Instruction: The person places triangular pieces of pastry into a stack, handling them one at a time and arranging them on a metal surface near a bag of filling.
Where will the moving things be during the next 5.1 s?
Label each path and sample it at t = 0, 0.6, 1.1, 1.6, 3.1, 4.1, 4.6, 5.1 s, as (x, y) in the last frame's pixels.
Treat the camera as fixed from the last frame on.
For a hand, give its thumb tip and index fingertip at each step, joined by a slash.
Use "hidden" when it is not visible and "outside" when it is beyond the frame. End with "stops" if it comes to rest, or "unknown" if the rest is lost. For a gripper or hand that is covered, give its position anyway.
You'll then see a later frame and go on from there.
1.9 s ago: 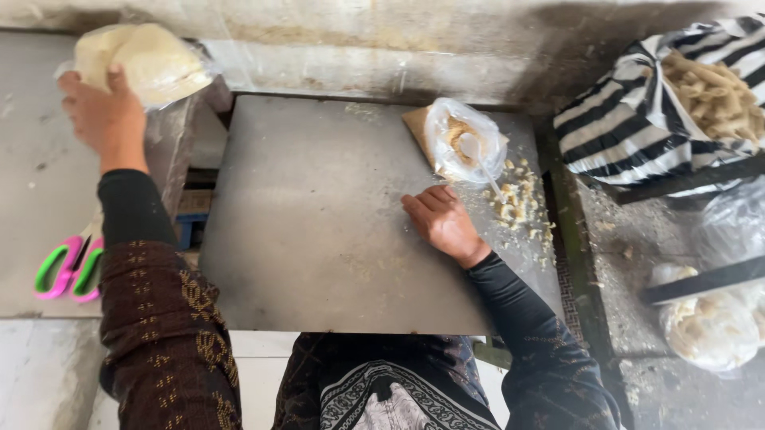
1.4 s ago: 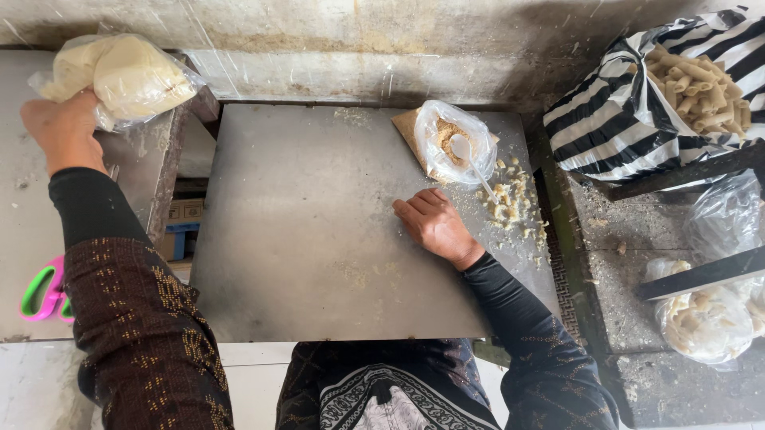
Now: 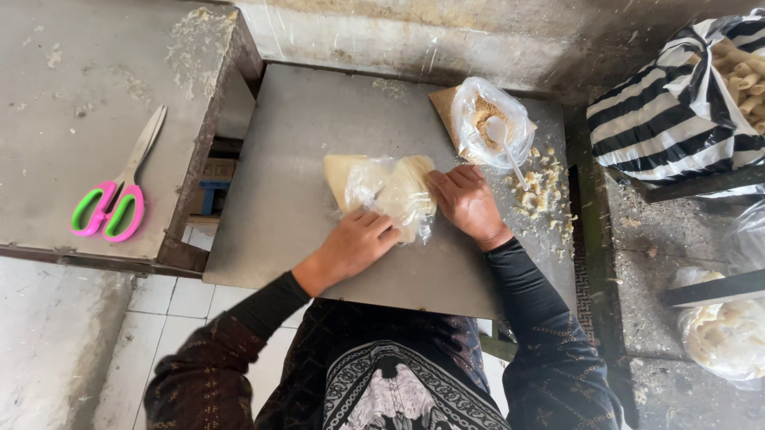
clear plastic bag of pastry triangles: (382, 195) (377, 205) (374, 240) (373, 254) (381, 257) (397, 232) (392, 230) (389, 234)
left hand: (390, 241)/(393, 233) (368, 234)/(358, 213) (367, 291)/(366, 271) (375, 309)/(367, 302) (369, 218)/(372, 211) (372, 184)/(372, 182) stops
right hand: (431, 185)/(434, 176) (423, 194)/(427, 174) (421, 269)/(415, 249) (382, 337)/(376, 330) (398, 272)/(397, 247) (401, 247)/(412, 216) (393, 235)/(414, 202) (397, 232)/(403, 209)

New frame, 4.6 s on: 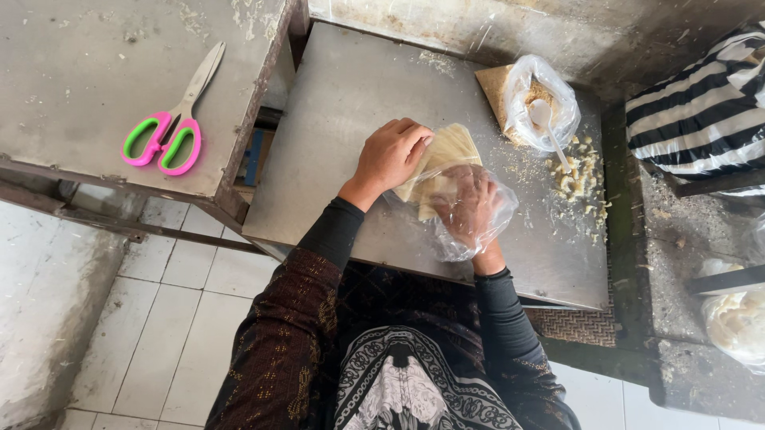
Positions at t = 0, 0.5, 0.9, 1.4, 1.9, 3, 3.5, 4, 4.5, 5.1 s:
clear plastic bag of pastry triangles: (448, 182) (449, 182) (449, 185) (449, 184) (448, 185) (443, 183) (440, 191) (431, 179) (423, 201) (412, 220)
small stack of pastry triangles: hidden hidden hidden hidden hidden (569, 252) (525, 218) (521, 227) stops
left hand: (427, 138)/(427, 136) (426, 138)/(426, 136) (428, 137)/(428, 135) (428, 137)/(428, 134) (429, 136)/(428, 134) (455, 231)/(454, 197) (422, 305)/(444, 248) (428, 249)/(433, 236) (394, 276)/(386, 270) (383, 304)/(388, 300)
right hand: (432, 198)/(458, 165) (441, 191)/(450, 168) (451, 214)/(457, 189) (450, 213)/(449, 194) (452, 211)/(447, 191) (597, 250)/(608, 230) (514, 237)/(515, 220) (467, 248)/(455, 229) (429, 299)/(421, 284) (411, 301)/(408, 289)

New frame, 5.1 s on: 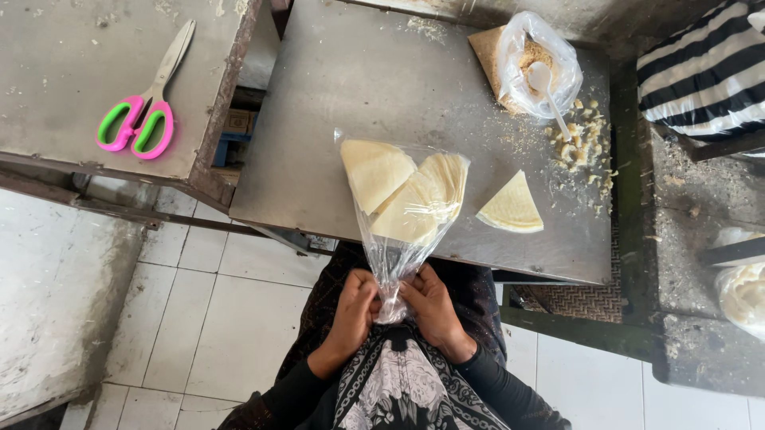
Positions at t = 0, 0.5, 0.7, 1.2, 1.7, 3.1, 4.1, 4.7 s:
clear plastic bag of pastry triangles: (402, 203) (404, 208) (402, 215) (386, 157) (342, 147) (296, 144) stops
small stack of pastry triangles: (513, 205) (513, 205) (513, 205) (513, 205) (513, 205) (513, 198) (426, 105) (429, 113)
left hand: (373, 288)/(379, 284) (391, 278)/(396, 267) (396, 263)/(396, 257) (369, 239)/(367, 189) (327, 233)/(312, 192) (423, 211)/(419, 194) (409, 101)/(423, 99) (419, 103)/(428, 102)
right hand: (404, 285)/(402, 273) (406, 290)/(401, 275) (408, 289)/(406, 269) (378, 231)/(385, 192) (343, 236)/(348, 189) (519, 207)/(519, 206) (436, 122)/(440, 103) (442, 120)/(442, 110)

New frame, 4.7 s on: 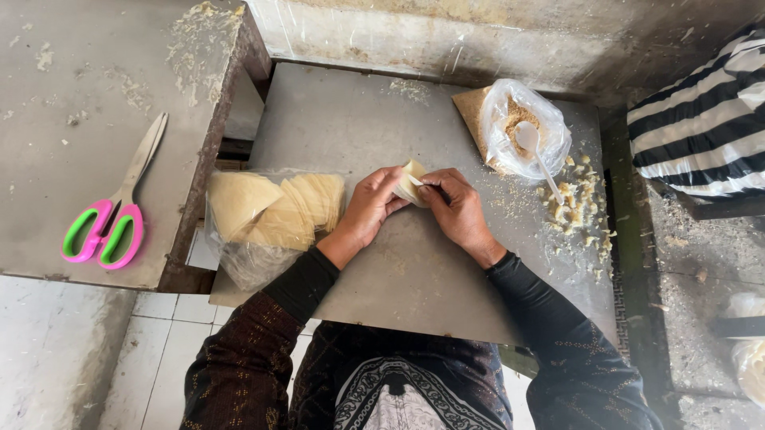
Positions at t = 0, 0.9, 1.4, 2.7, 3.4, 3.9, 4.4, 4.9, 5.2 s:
thin triangular pastry sheet: hidden hidden hidden hidden hidden hidden (435, 185) (432, 175) (444, 108)
left hand: (399, 175)/(409, 168) (404, 181)/(409, 176) (399, 175)/(409, 182) (407, 181)/(410, 186) (406, 187)/(413, 191) (409, 190)/(413, 196) (409, 187)/(408, 192) (395, 176)/(395, 183) (390, 172)/(390, 179)
right hand: (424, 191)/(423, 181) (425, 193)/(418, 184) (419, 199)/(421, 183) (422, 198)/(422, 190) (416, 203)/(425, 189) (419, 201)/(423, 193) (444, 180)/(444, 177) (443, 172)/(439, 166) (452, 100)/(452, 99)

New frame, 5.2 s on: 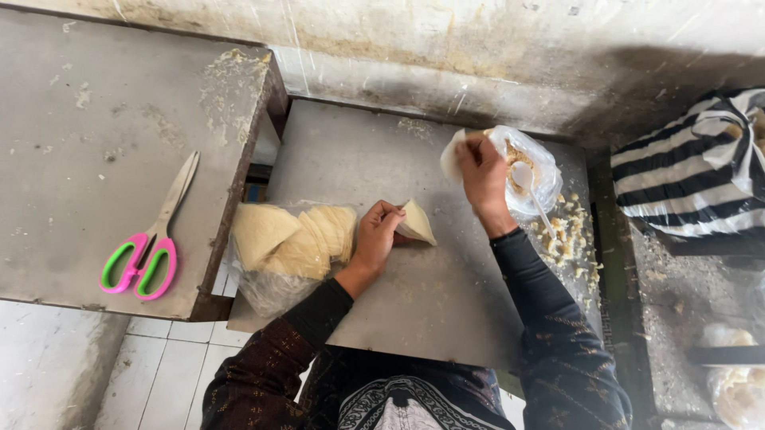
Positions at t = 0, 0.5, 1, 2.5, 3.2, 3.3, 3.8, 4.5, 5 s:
thin triangular pastry sheet: (452, 155) (424, 150) (420, 164) (420, 164) hidden hidden hidden hidden hidden
thin triangular pastry sheet: hidden hidden hidden (436, 199) (420, 161) (419, 161) (419, 164) (425, 174) (425, 174)
right hand: (459, 149)/(459, 148) (420, 166)/(420, 161) (428, 181)/(426, 166) (450, 188)/(446, 182) (423, 181)/(416, 169) (422, 184)/(415, 171) (420, 188)/(414, 178) (423, 226)/(425, 210) (421, 228)/(424, 213)

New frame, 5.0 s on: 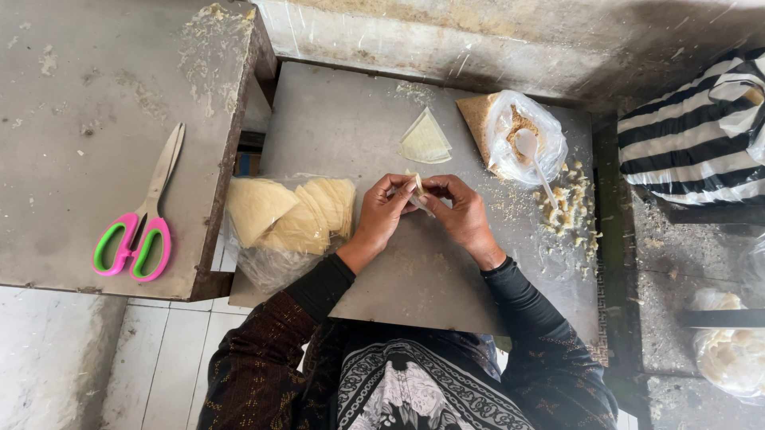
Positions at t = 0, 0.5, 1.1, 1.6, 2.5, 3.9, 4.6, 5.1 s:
thin triangular pastry sheet: hidden hidden hidden (438, 176) (425, 134) (430, 145) stops
right hand: (422, 198)/(425, 183) (423, 196)/(426, 186) (429, 189)/(429, 183) (454, 165)/(452, 157) (423, 160)/(418, 144) (428, 198)/(430, 182) (434, 193)/(429, 187) (435, 190)/(431, 185)

